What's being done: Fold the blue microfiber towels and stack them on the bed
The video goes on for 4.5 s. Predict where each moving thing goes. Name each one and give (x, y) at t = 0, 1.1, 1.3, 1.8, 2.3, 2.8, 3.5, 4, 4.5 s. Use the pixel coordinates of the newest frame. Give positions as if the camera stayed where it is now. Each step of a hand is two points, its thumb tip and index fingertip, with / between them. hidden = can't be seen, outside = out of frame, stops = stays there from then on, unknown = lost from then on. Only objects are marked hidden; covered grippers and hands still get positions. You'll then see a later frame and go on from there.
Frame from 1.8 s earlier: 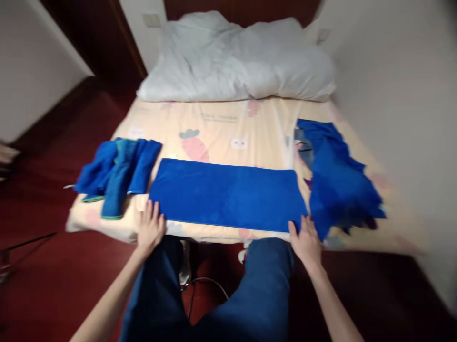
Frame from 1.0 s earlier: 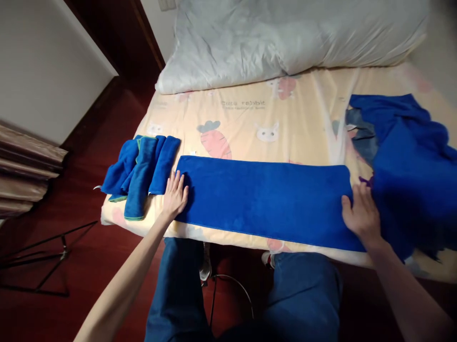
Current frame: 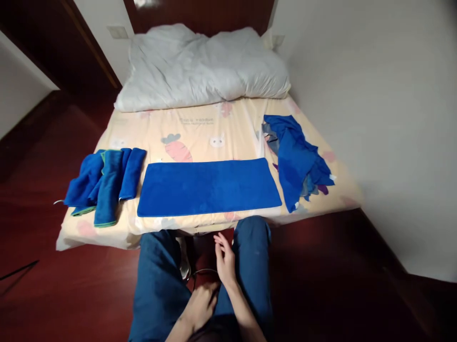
blue microfiber towel: (209, 187) (209, 187) (209, 187) (209, 187) (206, 185) (205, 181) (173, 117) (164, 214) (178, 206)
right hand: (219, 243)/(218, 231) (223, 235)/(221, 228) (226, 234)/(224, 227) (220, 170)/(215, 169) (212, 160)/(211, 162) (212, 146)/(211, 145) (266, 3)/(265, 21) (306, 191)/(297, 165) (236, 155)/(242, 149)

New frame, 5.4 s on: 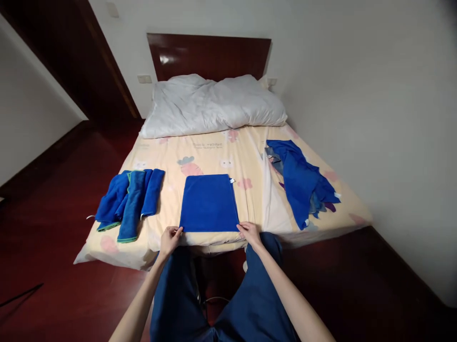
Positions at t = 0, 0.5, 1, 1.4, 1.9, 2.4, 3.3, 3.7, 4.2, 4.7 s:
blue microfiber towel: (209, 203) (211, 206) (211, 213) (211, 214) (212, 214) (212, 213) (211, 204) stops
right hand: (236, 225)/(239, 226) (241, 229)/(244, 233) (237, 231)/(239, 233) (238, 234)/(243, 238) (230, 187)/(234, 193) (235, 183)/(234, 186) unknown

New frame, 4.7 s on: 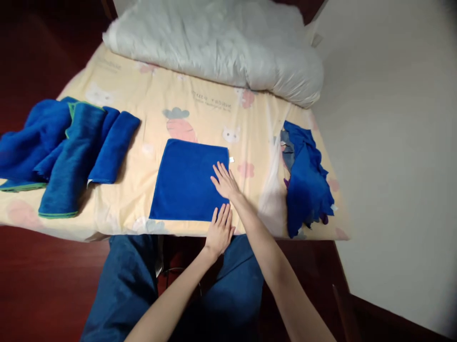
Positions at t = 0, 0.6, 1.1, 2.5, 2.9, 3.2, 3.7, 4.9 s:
blue microfiber towel: (191, 181) (191, 181) (191, 181) (191, 181) (195, 181) (195, 184) (193, 187) (191, 191)
left hand: (235, 227)/(234, 210) (189, 192)/(189, 178) (185, 160)/(180, 147) (132, 249)/(137, 238) (157, 210)/(149, 207) (152, 215)/(150, 205) (152, 233)/(154, 215) (144, 225)/(148, 225)
right hand: (214, 176)/(215, 164) (197, 191)/(202, 177) (209, 164)/(216, 155) (240, 224)/(237, 221) (228, 217)/(229, 216) (229, 223)/(229, 220) (224, 233)/(223, 223) (228, 226)/(225, 225)

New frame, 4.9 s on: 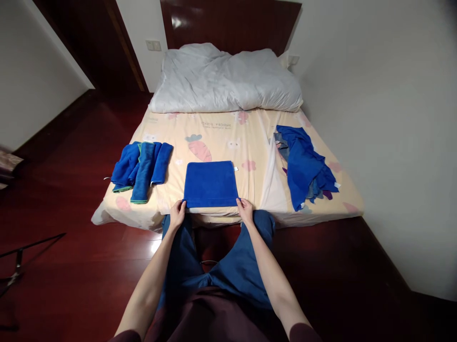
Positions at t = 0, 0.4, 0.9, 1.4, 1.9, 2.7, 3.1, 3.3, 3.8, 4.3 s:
left hand: (185, 201)/(186, 204) (184, 200)/(186, 203) (184, 199)/(186, 201) (183, 201)/(184, 202) (184, 200)/(185, 202) (188, 205)/(186, 196) (193, 213)/(197, 200) (190, 210)/(195, 197) (189, 204)/(196, 196) (182, 215)/(193, 207)
right hand: (237, 199)/(237, 202) (239, 199)/(238, 200) (239, 197)/(237, 200) (237, 197)/(237, 200) (236, 196)/(237, 201) (244, 200)/(243, 195) (238, 212)/(230, 200) (238, 209)/(229, 198) (232, 203)/(228, 195) (239, 214)/(230, 209)

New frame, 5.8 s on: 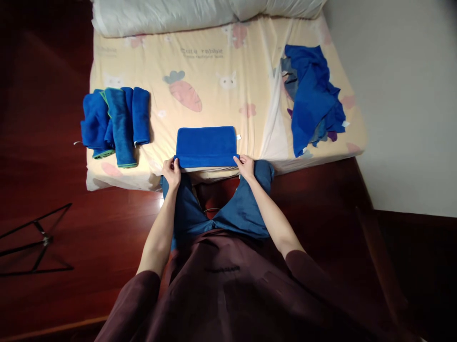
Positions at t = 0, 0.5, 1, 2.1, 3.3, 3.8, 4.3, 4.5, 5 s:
left hand: (176, 159)/(176, 159) (176, 159)/(175, 157) (188, 171)/(187, 156) (180, 168)/(187, 157) (176, 169)/(175, 163) (176, 168)/(175, 162) (177, 166)/(173, 159) (175, 163)/(173, 158) (175, 162)/(175, 157)
right hand: (234, 157)/(236, 160) (234, 157)/(237, 155) (229, 170)/(227, 158) (231, 166)/(223, 156) (234, 159)/(234, 156) (234, 156)/(233, 155) (233, 154)/(233, 154) (232, 153)/(233, 154) (230, 153)/(234, 150)

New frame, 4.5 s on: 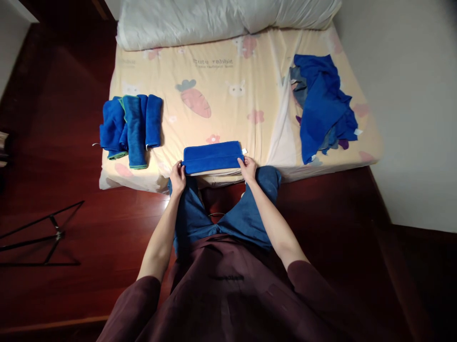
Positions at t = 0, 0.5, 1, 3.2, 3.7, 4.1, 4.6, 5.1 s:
left hand: (183, 166)/(182, 161) (183, 164)/(183, 160) (194, 172)/(194, 157) (183, 156)/(182, 155) (183, 156)/(181, 155) (183, 157)/(181, 154) (201, 157)/(199, 146) (185, 167)/(176, 156)
right hand: (239, 158)/(240, 158) (238, 158)/(241, 155) (241, 162)/(239, 147) (239, 152)/(240, 157) (239, 153)/(241, 155) (237, 153)/(239, 155) (218, 159)/(218, 147) (224, 157)/(225, 145)

